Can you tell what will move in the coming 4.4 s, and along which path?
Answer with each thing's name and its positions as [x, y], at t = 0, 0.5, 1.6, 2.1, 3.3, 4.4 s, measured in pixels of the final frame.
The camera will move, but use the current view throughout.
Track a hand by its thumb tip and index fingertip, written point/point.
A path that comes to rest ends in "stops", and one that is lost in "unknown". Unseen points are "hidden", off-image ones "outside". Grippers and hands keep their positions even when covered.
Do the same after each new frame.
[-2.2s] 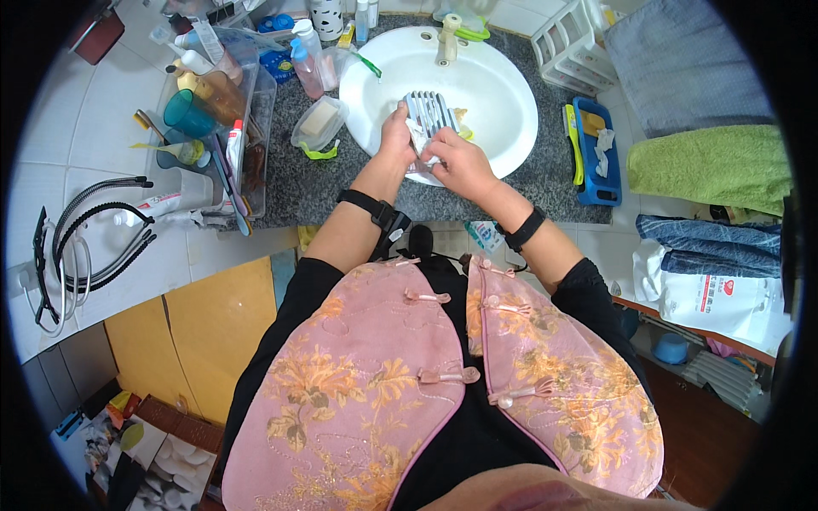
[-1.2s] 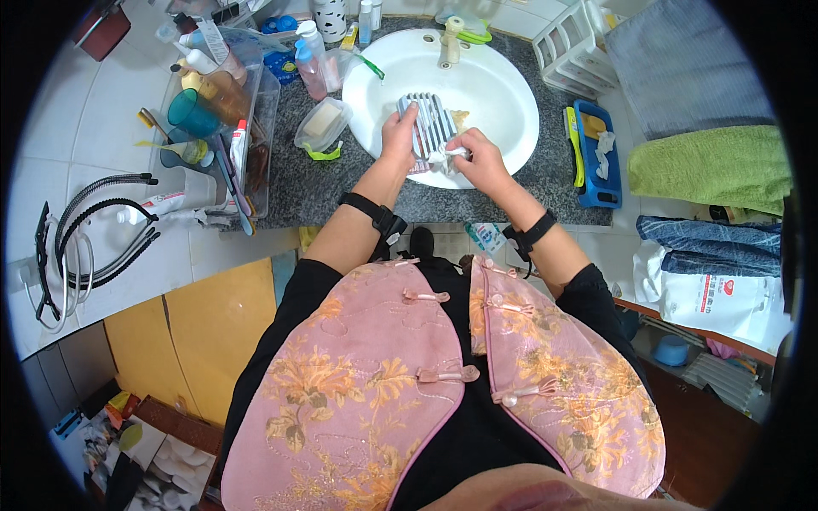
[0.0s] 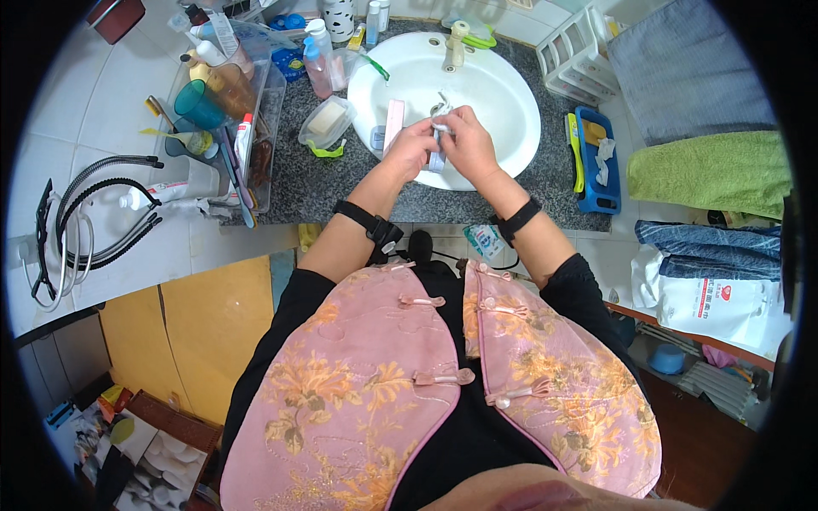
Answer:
blue slotted soap holder with mounting bracket: [437, 143] [446, 128] [454, 133] [438, 146] [421, 150] [387, 171]
pink slotted soap tray: [394, 124] [424, 140] [397, 113] [386, 145] [410, 112] [371, 153]
crumpled white wipe: [440, 126] [437, 180] hidden [458, 147] [484, 122] [388, 129]
left hand: [440, 144]/[448, 122] [436, 96]/[435, 100] [446, 155]/[448, 147] [450, 154]/[454, 144] [402, 171]/[415, 164] [352, 189]/[358, 168]
right hand: [447, 133]/[440, 124] [446, 194]/[438, 188] [466, 124]/[460, 117] [460, 150]/[453, 141] [493, 119]/[493, 108] [398, 127]/[385, 117]

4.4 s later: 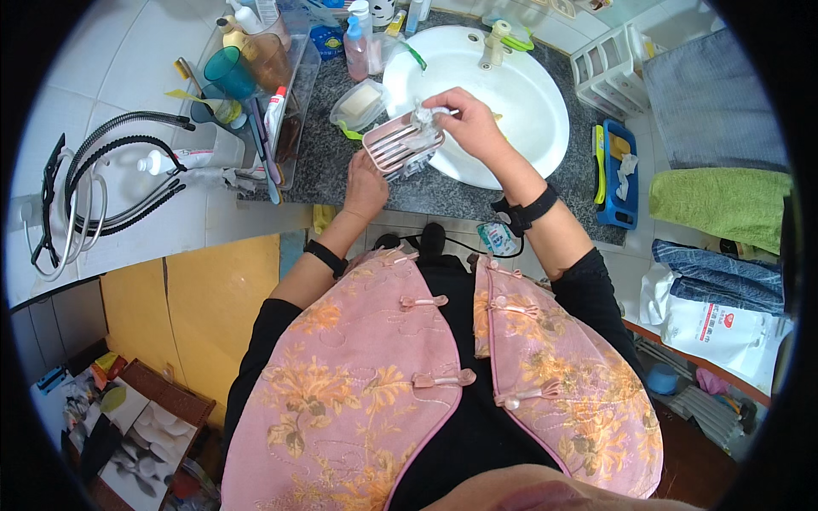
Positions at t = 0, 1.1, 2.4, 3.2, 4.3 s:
blue slotted soap holder with mounting bracket: [417, 161] [417, 165] hidden hidden [525, 123]
pink slotted soap tray: [403, 141] [403, 141] [477, 98] [498, 112] [539, 78]
crumpled white wipe: [427, 119] [417, 126] [456, 96] [494, 110] [524, 80]
left hand: [380, 175]/[388, 155] [400, 148]/[399, 122] [460, 119]/[452, 82] [495, 129]/[483, 92] [529, 102]/[524, 63]
right hand: [437, 118]/[425, 106] [427, 131]/[423, 125] [469, 109]/[456, 94] [503, 114]/[497, 98] [534, 93]/[528, 71]

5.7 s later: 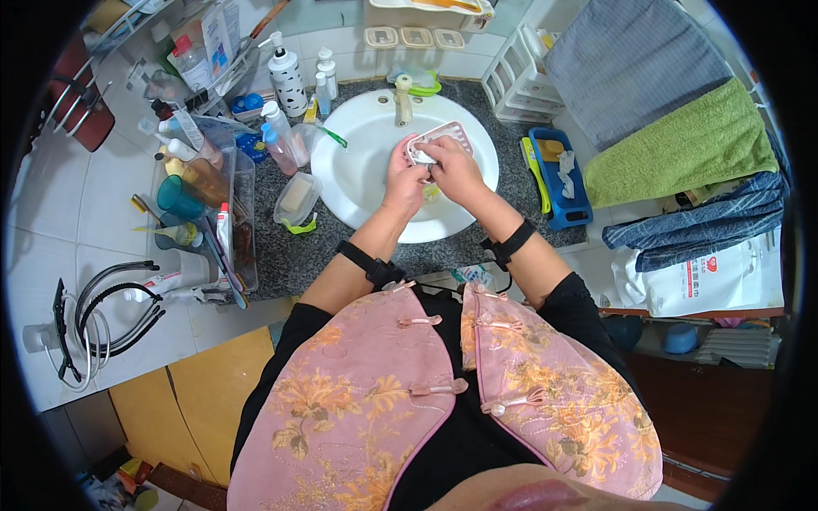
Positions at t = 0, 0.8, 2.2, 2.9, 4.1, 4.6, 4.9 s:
pink slotted soap tray: [441, 142] [431, 157] [422, 153] [425, 156] [402, 157] [406, 159] [417, 172]
crumpled white wipe: [421, 153] [423, 157] [422, 150] [429, 148] [415, 170] [407, 176] [423, 147]
left hand: [425, 170]/[416, 135] [419, 160]/[411, 142] [416, 170]/[410, 140] [420, 171]/[414, 139] [381, 143]/[406, 144] [385, 147]/[412, 139] [401, 153]/[426, 146]
right hand: [438, 165]/[424, 147] [430, 164]/[425, 151] [434, 157]/[424, 145] [441, 151]/[437, 144] [421, 182]/[419, 163] [412, 171]/[406, 155] [424, 142]/[424, 133]

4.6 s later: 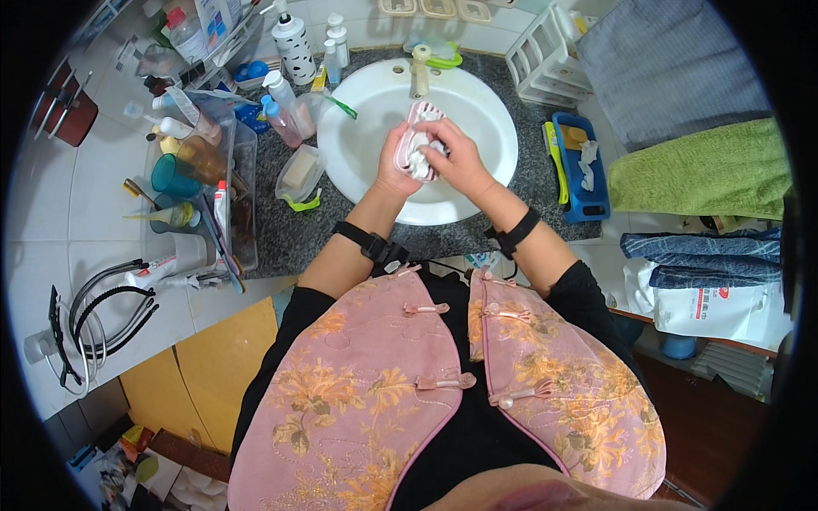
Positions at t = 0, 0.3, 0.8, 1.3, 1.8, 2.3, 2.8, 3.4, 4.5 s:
pink slotted soap tray: [419, 138] [430, 152] [431, 156] [426, 157] [441, 158] [420, 153] [419, 150] [422, 153] [446, 150]
crumpled white wipe: [419, 157] [439, 125] [420, 153] [422, 162] [442, 134] [430, 131] [423, 161] [434, 150] [472, 121]
left hand: [397, 123]/[428, 116] [414, 130]/[442, 124] [411, 130]/[434, 125] [412, 128]/[427, 124] [441, 151]/[437, 127] [400, 142]/[427, 129] [400, 144]/[421, 132] [408, 148]/[424, 133] [435, 138]/[449, 133]
right hand: [425, 152]/[420, 134] [440, 120]/[440, 110] [430, 139]/[432, 133] [426, 152]/[426, 145] [445, 113]/[446, 108] [446, 129]/[444, 121] [436, 161]/[435, 154] [439, 164]/[437, 159] [474, 119]/[470, 110]

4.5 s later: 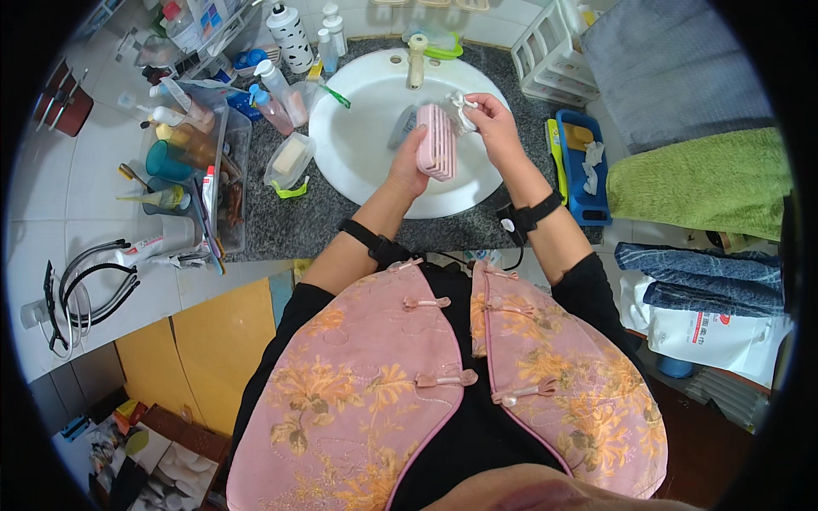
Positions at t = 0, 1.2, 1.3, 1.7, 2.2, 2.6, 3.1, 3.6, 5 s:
blue slotted soap holder with mounting bracket: [404, 125] [404, 125] [404, 125] [404, 125] [404, 125] [404, 125] [404, 125] [404, 125] [400, 106]
pink slotted soap tray: [436, 142] [427, 166] [426, 159] [450, 149] [448, 124] [452, 130] [439, 147] [446, 162] [428, 165]
crumpled white wipe: [463, 112] [413, 127] [432, 122] [438, 126] [446, 133] [448, 107] [433, 155] [477, 158] [454, 131]
left hand: [423, 129]/[440, 124] [409, 143]/[431, 141] [409, 142]/[431, 141] [427, 132]/[434, 123] [431, 107]/[459, 109] [434, 109]/[464, 108] [419, 135]/[435, 136] [427, 140]/[433, 143] [380, 115]/[398, 111]
right hand: [465, 111]/[462, 102] [423, 125]/[430, 122] [442, 119]/[445, 118] [473, 137]/[468, 134] [442, 149]/[443, 141] [453, 114]/[450, 108] [439, 164]/[438, 158] [476, 165]/[473, 160] [444, 134]/[449, 129]

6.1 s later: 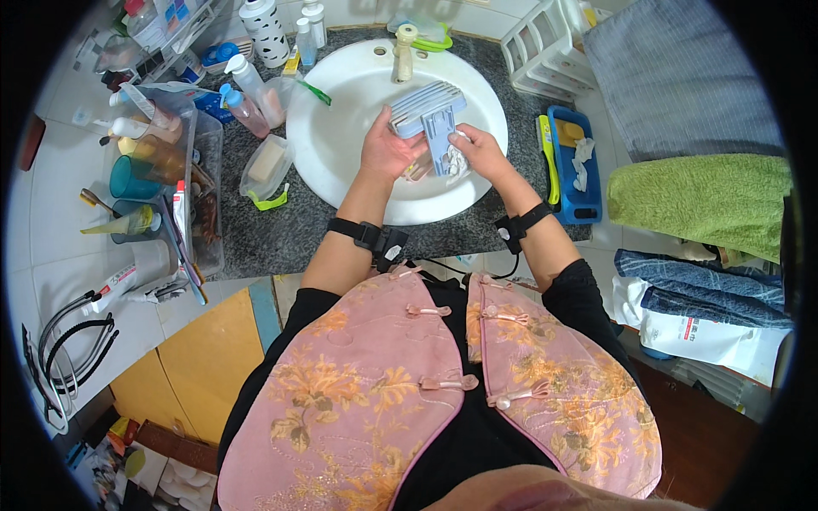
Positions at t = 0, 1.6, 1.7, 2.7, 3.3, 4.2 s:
blue slotted soap holder with mounting bracket: [427, 110] [434, 136] [434, 136] [444, 133] [439, 119] [454, 115]
left hand: [389, 106]/[414, 105] [425, 123]/[428, 126] [428, 124]/[428, 123] [448, 162]/[425, 122] [443, 151]/[422, 105] [462, 148]/[438, 101]
right hand: [448, 139]/[443, 137] [453, 160]/[463, 121] [454, 159]/[465, 121] [461, 164]/[472, 131] [460, 155]/[470, 116] [476, 155]/[484, 116]

